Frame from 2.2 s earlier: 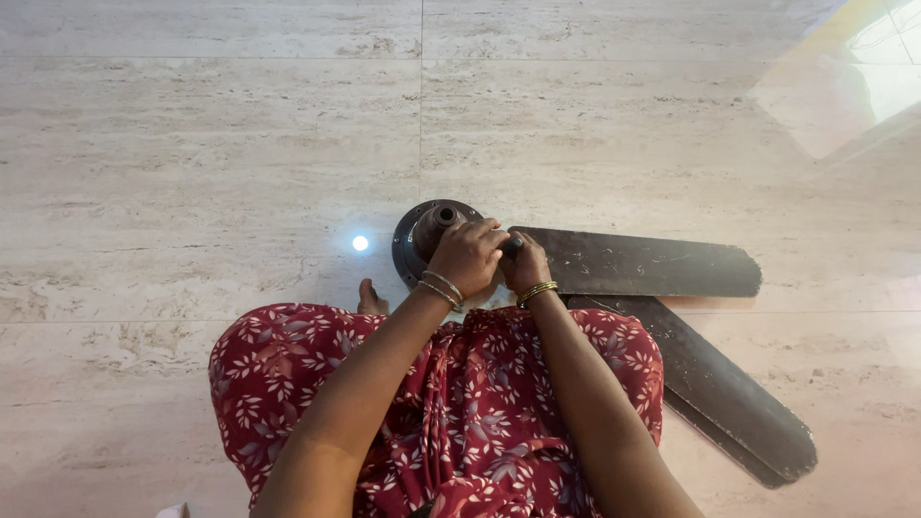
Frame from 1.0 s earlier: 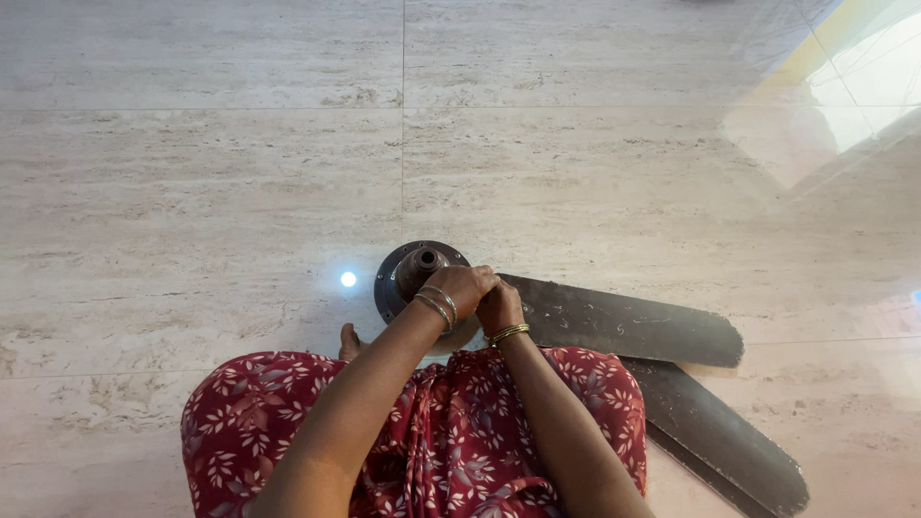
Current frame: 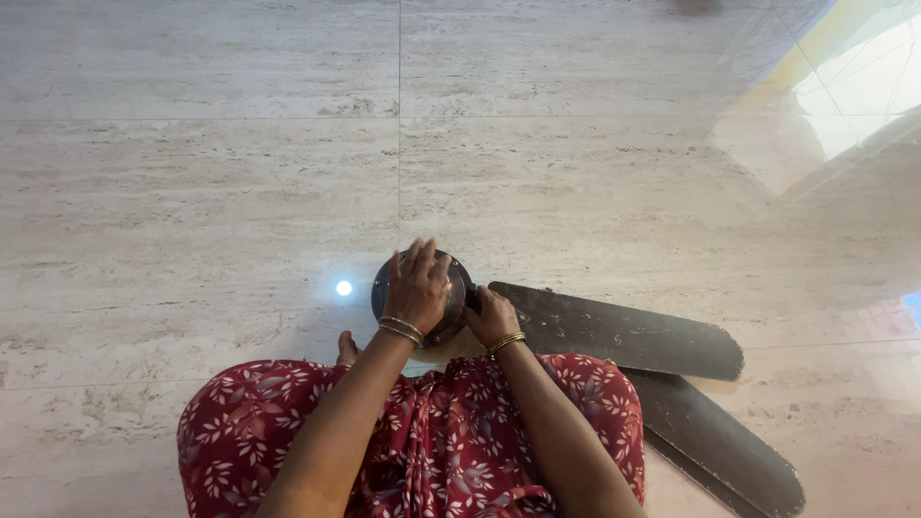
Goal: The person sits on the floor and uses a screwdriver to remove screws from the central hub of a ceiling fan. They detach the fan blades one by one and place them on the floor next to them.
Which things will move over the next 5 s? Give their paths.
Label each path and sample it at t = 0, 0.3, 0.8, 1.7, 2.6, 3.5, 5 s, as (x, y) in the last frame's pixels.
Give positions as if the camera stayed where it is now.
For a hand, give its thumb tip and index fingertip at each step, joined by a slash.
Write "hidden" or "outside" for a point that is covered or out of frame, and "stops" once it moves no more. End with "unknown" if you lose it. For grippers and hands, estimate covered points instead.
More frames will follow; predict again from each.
black-handled screwdriver: (473, 298) (481, 293) (500, 284) (504, 282) (494, 287) stops
left hand: (450, 285)/(446, 257) (429, 286)/(432, 256) (419, 279)/(429, 255) stops
right hand: (461, 310)/(476, 301) (466, 304)/(482, 294) (496, 275)/(495, 275) (498, 279)/(508, 273) (482, 287)/(503, 286) (481, 284)/(499, 279) (483, 293)/(486, 284)

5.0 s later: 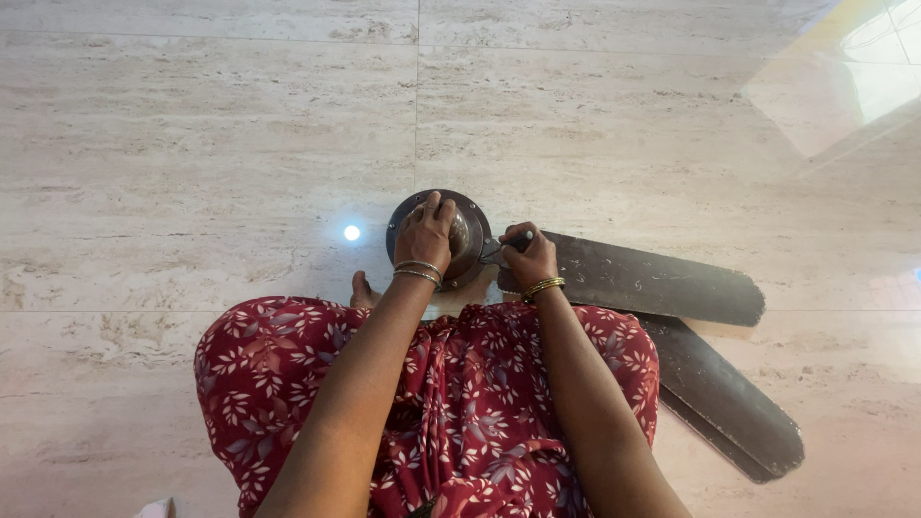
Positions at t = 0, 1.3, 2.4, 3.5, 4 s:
right hand: (504, 247)/(507, 238) (499, 232)/(501, 226) (480, 227)/(478, 224) (487, 242)/(502, 235) (494, 242)/(507, 243)

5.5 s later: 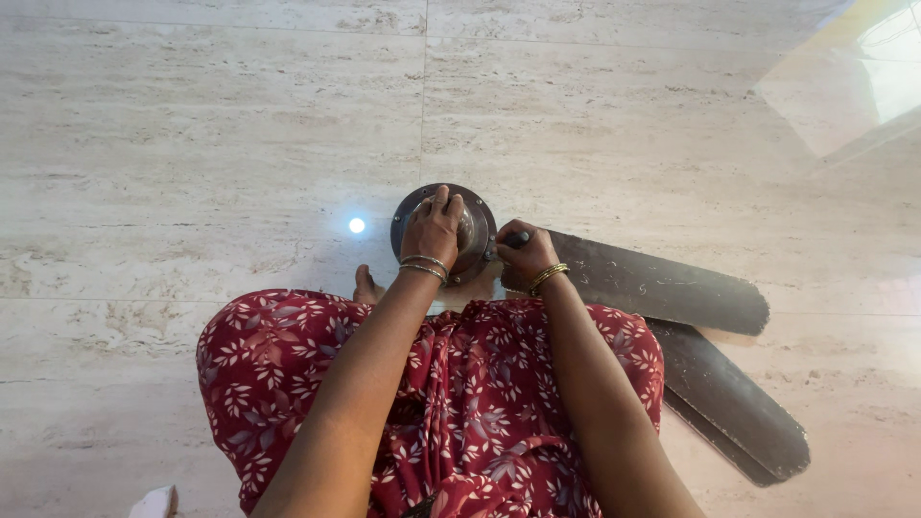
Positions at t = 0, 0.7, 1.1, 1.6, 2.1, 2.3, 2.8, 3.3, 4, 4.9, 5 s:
right hand: (496, 250)/(500, 241) (499, 241)/(505, 239) (497, 244)/(503, 239) (499, 250)/(497, 240) (503, 240)/(508, 236) (500, 238)/(509, 234) (500, 241)/(509, 219) (496, 238)/(508, 233) (501, 228)/(513, 214) (515, 224)/(517, 204) (513, 222)/(516, 205)

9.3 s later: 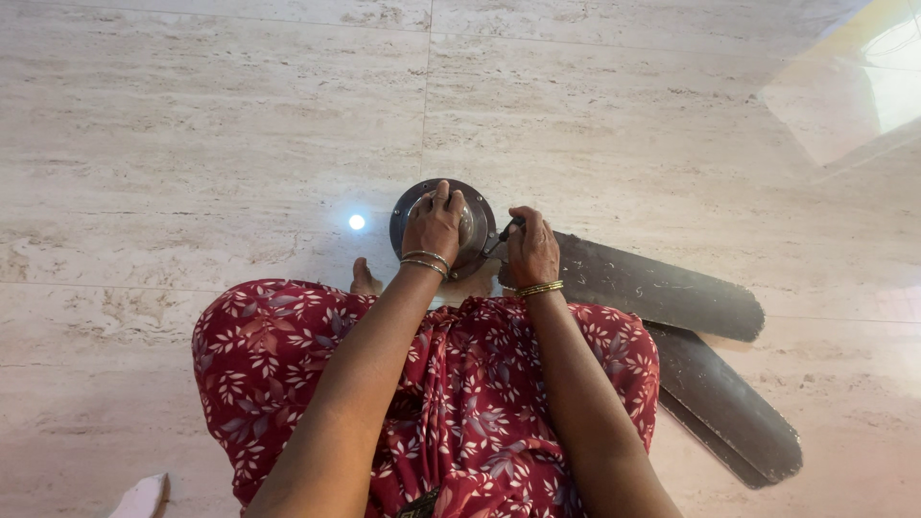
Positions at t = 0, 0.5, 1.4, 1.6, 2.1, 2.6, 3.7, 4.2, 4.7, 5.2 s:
black-handled screwdriver: (505, 233) hidden hidden (492, 275) (531, 252) (536, 238) (524, 241) (516, 238) (514, 237) (518, 245)
left hand: (451, 217)/(457, 190) (448, 219)/(455, 189) (446, 230)/(461, 188) (452, 232)/(465, 190) (492, 322)/(486, 293) (477, 313)/(457, 329) (474, 317)/(453, 320) (471, 308)/(462, 298) (498, 249)/(511, 236) (511, 240)/(515, 237)
right hand: (515, 226)/(517, 211) (505, 243)/(500, 237) (446, 310)/(468, 287) (483, 285)/(484, 268) (538, 252)/(544, 241) (541, 240)/(547, 228) (534, 243)/(538, 231) (525, 237)/(527, 222) (516, 244)/(519, 227) (510, 245)/(521, 226)

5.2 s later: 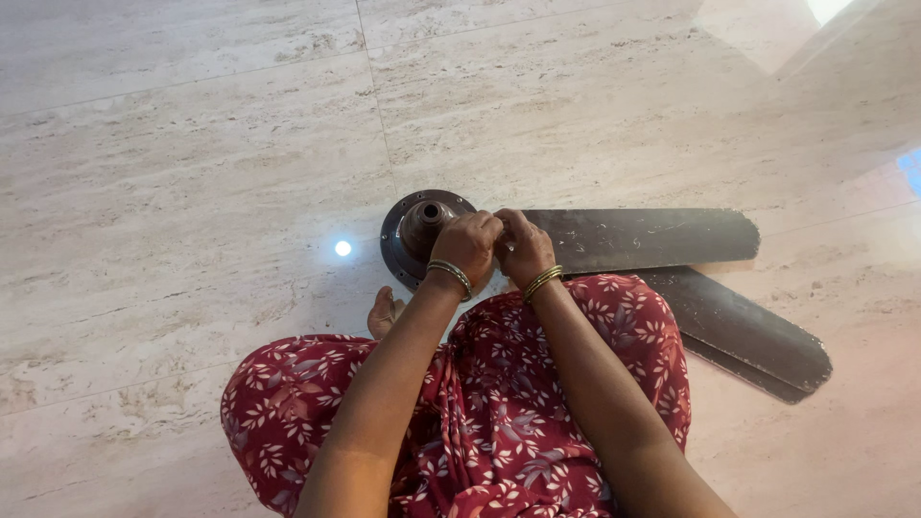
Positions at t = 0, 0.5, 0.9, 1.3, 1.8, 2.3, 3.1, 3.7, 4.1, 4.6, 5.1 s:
black-handled screwdriver: (499, 237) (500, 233) (496, 231) (494, 232) (492, 232) (490, 232) (496, 235) (489, 237) (492, 237) (469, 236) (456, 301)
left hand: (491, 235)/(494, 231) (502, 238)/(492, 226) (502, 239)/(489, 226) (503, 236)/(488, 229) (505, 237)/(499, 222) (504, 240)/(486, 230) (504, 243)/(498, 224) (505, 244)/(489, 231) (505, 247)/(493, 227) (477, 233)/(456, 233) (461, 288)/(442, 290)
right hand: (492, 239)/(497, 216) (496, 235)/(498, 220) (494, 239)/(496, 225) (492, 240)/(496, 226) (492, 242)/(496, 228) (492, 242)/(492, 228) (494, 244)/(495, 230) (492, 246)/(492, 232) (494, 245)/(493, 235) (497, 239)/(493, 225) (483, 261)/(490, 249)

